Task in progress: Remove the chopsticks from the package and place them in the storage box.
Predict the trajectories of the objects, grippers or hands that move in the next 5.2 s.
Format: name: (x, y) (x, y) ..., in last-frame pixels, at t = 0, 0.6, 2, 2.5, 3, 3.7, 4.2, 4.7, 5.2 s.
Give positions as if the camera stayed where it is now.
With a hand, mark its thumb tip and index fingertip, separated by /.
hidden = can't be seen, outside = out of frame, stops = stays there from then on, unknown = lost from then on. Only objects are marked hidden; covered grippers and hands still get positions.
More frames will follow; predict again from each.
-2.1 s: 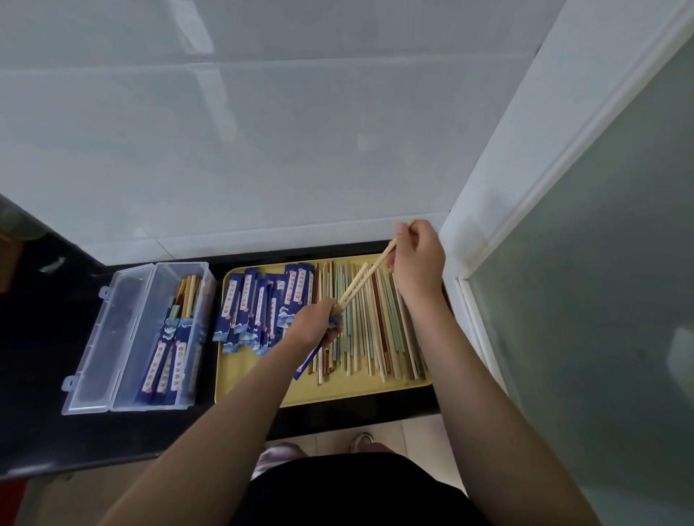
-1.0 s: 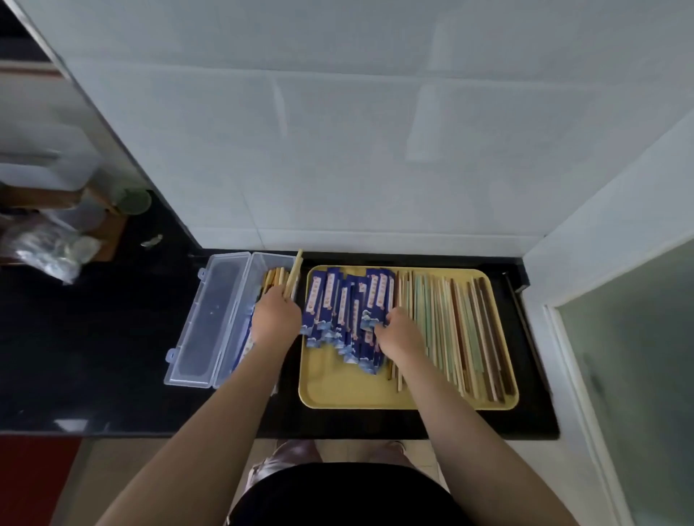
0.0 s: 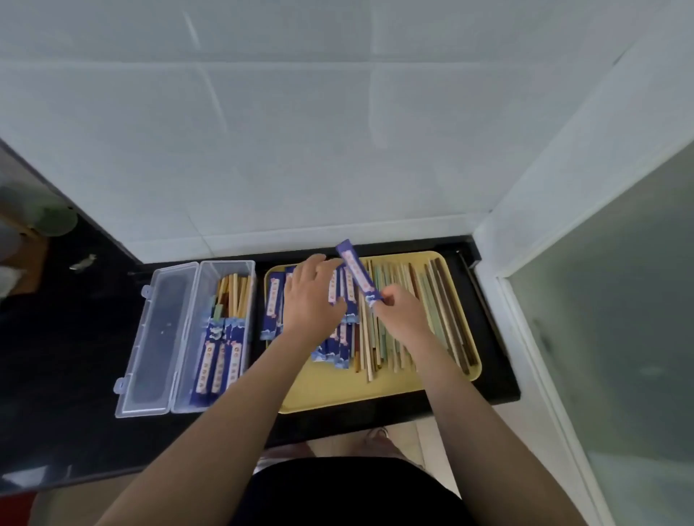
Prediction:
blue paper chopstick sleeve: (358, 271) (335, 357) (358, 341) (385, 340) (366, 364) (366, 372) (366, 376) (382, 370) (387, 344)
pale wooden chopstick: hidden hidden (438, 261) (408, 299) (377, 325) (376, 330) (377, 335) (394, 324) (397, 301)
left hand: (340, 295)/(335, 258) (348, 322)/(342, 338) (378, 329)/(370, 334) (420, 301)/(412, 321) (379, 312)/(385, 318) (375, 321)/(381, 328) (378, 325)/(382, 330) (397, 319)/(399, 325) (396, 293)/(402, 297)
right hand: (371, 300)/(374, 300) (372, 332)/(376, 337) (454, 241)/(439, 255) (419, 269)/(406, 280) (418, 331)/(419, 330) (414, 355)/(415, 351) (412, 361)/(417, 360) (421, 340)/(425, 353) (477, 259)/(470, 259)

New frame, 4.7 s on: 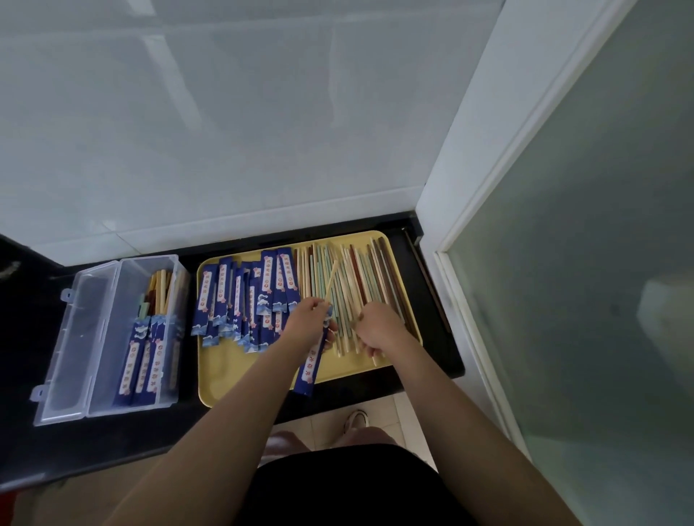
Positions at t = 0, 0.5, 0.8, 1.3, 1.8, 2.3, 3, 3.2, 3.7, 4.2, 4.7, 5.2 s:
blue paper chopstick sleeve: (313, 356) (315, 329) (309, 335) (309, 359) (314, 355) (330, 312) (323, 323) (322, 323) (315, 324) (307, 325) (305, 335) (310, 327)
pale wooden chopstick: (324, 308) (321, 284) (317, 290) (318, 316) (324, 314) (335, 266) (345, 281) (345, 278) (339, 288) (331, 290) (331, 291) (337, 290)
tan wooden chopstick: hidden (365, 252) (355, 265) (362, 258) (370, 250) (378, 242) (355, 272) (351, 273) (393, 251) (392, 249) (346, 273) (341, 287)
left hand: (326, 303)/(331, 309) (320, 276)/(328, 280) (316, 282)/(324, 284) (315, 310)/(322, 317) (323, 307)/(330, 313) (336, 257)/(344, 263) (353, 271)/(361, 284) (349, 268)/(357, 277) (341, 282)/(344, 294) (333, 289)/(334, 299) (333, 283)/(341, 294) (341, 279)/(349, 289)
right hand: (355, 322)/(360, 335) (392, 233)/(387, 234) (367, 270)/(368, 266) (351, 336)/(354, 337) (349, 340)/(354, 343) (400, 219)/(403, 222) (399, 217)/(397, 219) (374, 242)/(367, 244) (432, 225)/(416, 230) (432, 219)/(416, 224) (375, 250)/(361, 247) (384, 236)/(381, 228)

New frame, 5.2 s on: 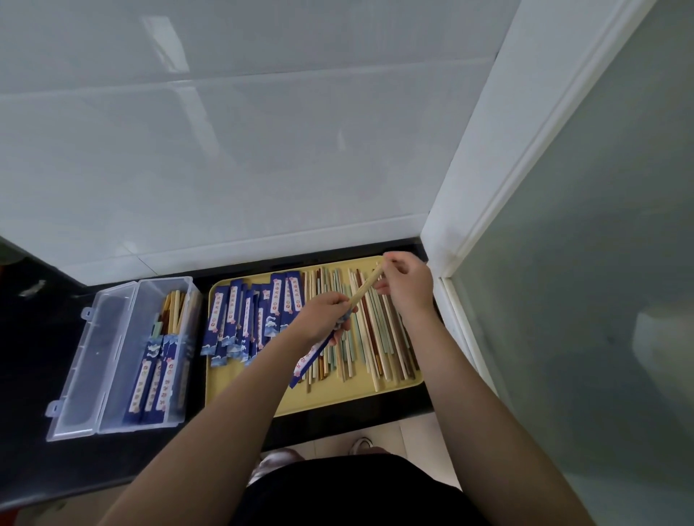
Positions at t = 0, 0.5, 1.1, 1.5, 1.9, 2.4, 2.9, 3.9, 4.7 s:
blue paper chopstick sleeve: (316, 349) (301, 338) (168, 387) (165, 374) stops
pale wooden chopstick: (343, 313) (322, 299) (168, 336) (174, 334) stops
tan wooden chopstick: (347, 310) (326, 299) (170, 335) (177, 333) stops
blue paper chopstick sleeve: (274, 302) (274, 302) (274, 302) (274, 300) (276, 298) (294, 263) (282, 357) (289, 368) (290, 354)
left hand: (347, 303)/(354, 313) (330, 283)/(338, 293) (160, 331)/(164, 312) (206, 312)/(218, 312) (243, 339)/(245, 327) (305, 301)/(299, 254) (302, 324)/(293, 338) (310, 336)/(304, 340) (313, 331)/(302, 341)
right hand: (389, 262)/(386, 254) (363, 265)/(353, 245) (270, 321)/(267, 329) (274, 322)/(287, 324) (277, 326)/(290, 322) (322, 280)/(319, 285) (323, 332)/(324, 329) (336, 330)/(340, 326) (347, 288)/(350, 287)

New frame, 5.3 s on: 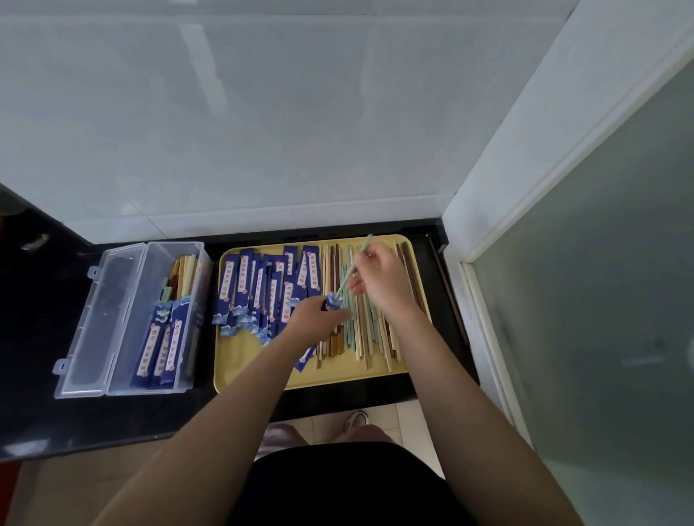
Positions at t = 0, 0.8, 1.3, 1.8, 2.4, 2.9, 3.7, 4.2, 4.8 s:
blue paper chopstick sleeve: (316, 335) (305, 348) (306, 349) (320, 338) (319, 331) (296, 322) (164, 338) (158, 337) (158, 337)
mint green chopstick: (343, 286) (314, 317) (315, 317) (329, 300) (334, 304) (309, 291) (220, 299) (168, 303) (168, 303)
mint green chopstick: hidden hidden (350, 284) (382, 260) (373, 261) (313, 291) (224, 299) (172, 303) (172, 303)
blue paper chopstick sleeve: hidden hidden hidden hidden hidden hidden (257, 286) (271, 282) (286, 281)
left hand: (349, 311)/(336, 318) (320, 300)/(326, 309) (321, 301)/(327, 309) (336, 288)/(343, 297) (339, 282)/(347, 305) (316, 268)/(324, 278) (177, 286)/(170, 268) (236, 277)/(245, 279) (306, 291)/(308, 271)
right hand: (358, 253)/(355, 257) (352, 315)/(352, 312) (355, 310)/(362, 311) (406, 229)/(407, 229) (416, 213)/(410, 215) (335, 254)/(331, 263) (249, 313)/(275, 305) (278, 297)/(287, 292) (307, 281)/(306, 286)

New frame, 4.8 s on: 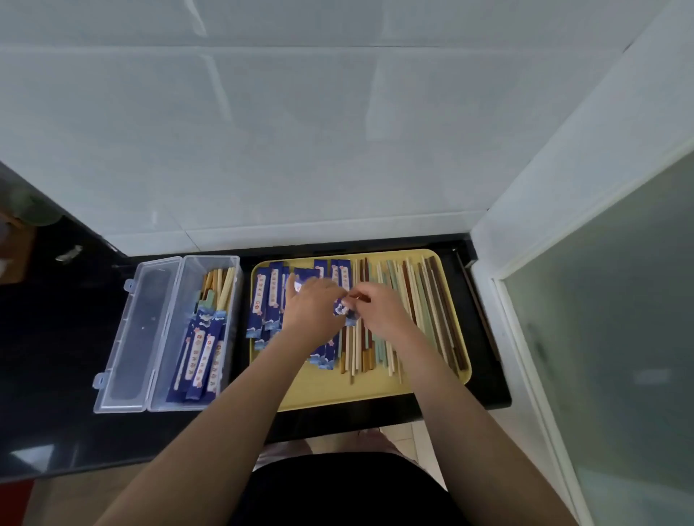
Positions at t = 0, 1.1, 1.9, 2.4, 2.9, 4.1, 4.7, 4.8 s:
blue paper chopstick sleeve: (323, 297) (350, 359) (347, 364) (342, 360) (350, 370) (330, 373) (347, 354) (348, 353)
red-brown gold-ended chopstick: (369, 310) (369, 310) (413, 276) (423, 277) (365, 319) (339, 321) (370, 311) (373, 312)
red-brown gold-ended chopstick: (362, 309) (362, 309) (362, 309) (362, 309) hidden (392, 289) (426, 265) (426, 263)
left hand: (344, 308)/(345, 288) (356, 329)/(346, 340) (358, 320)/(366, 322) (360, 321)/(365, 339) (369, 313)/(373, 333) (346, 322)/(353, 327) (367, 306)/(378, 329) (371, 308)/(381, 330)
right hand: (345, 298)/(344, 303) (374, 350)/(373, 350) (438, 272)/(440, 278) (476, 236)/(466, 237) (381, 298)/(379, 302) (400, 304)/(407, 304) (486, 212)/(475, 212) (480, 213)/(471, 214)

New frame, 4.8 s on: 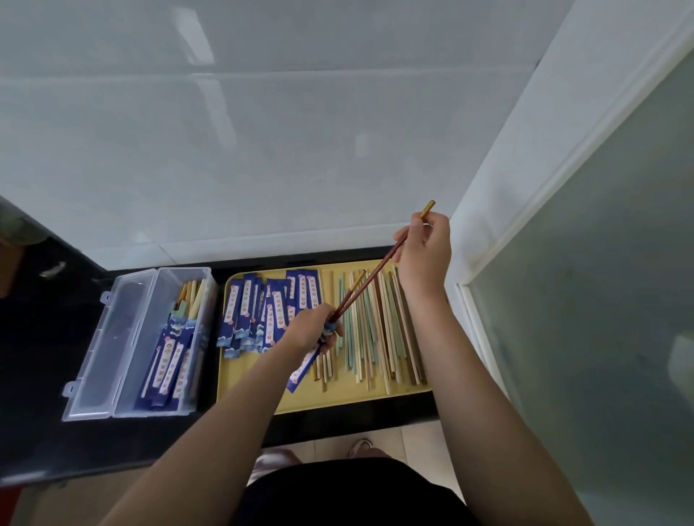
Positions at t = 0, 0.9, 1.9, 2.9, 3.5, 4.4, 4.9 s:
blue paper chopstick sleeve: (308, 357) (260, 354) (179, 369) stops
red-brown gold-ended chopstick: (334, 317) (284, 300) (190, 323) stops
red-brown gold-ended chopstick: (380, 267) (287, 300) (194, 323) stops
blue paper chopstick sleeve: hidden hidden (285, 308) (289, 347) (290, 351) (295, 353) (304, 350)
mint green chopstick: hidden hidden (342, 312) (342, 312) (344, 311) (347, 283) (317, 318)
left hand: (330, 312)/(340, 333) (286, 285)/(293, 293) (204, 301)/(217, 301) (309, 327)/(297, 338) (307, 330)/(297, 335) (340, 335)/(317, 342) (318, 310)/(327, 318)
right hand: (421, 216)/(415, 218) (331, 266)/(329, 261) (281, 332)/(295, 327) (344, 335)/(347, 330) (343, 334)/(347, 327) (368, 247)/(361, 250) (343, 288)/(339, 284)

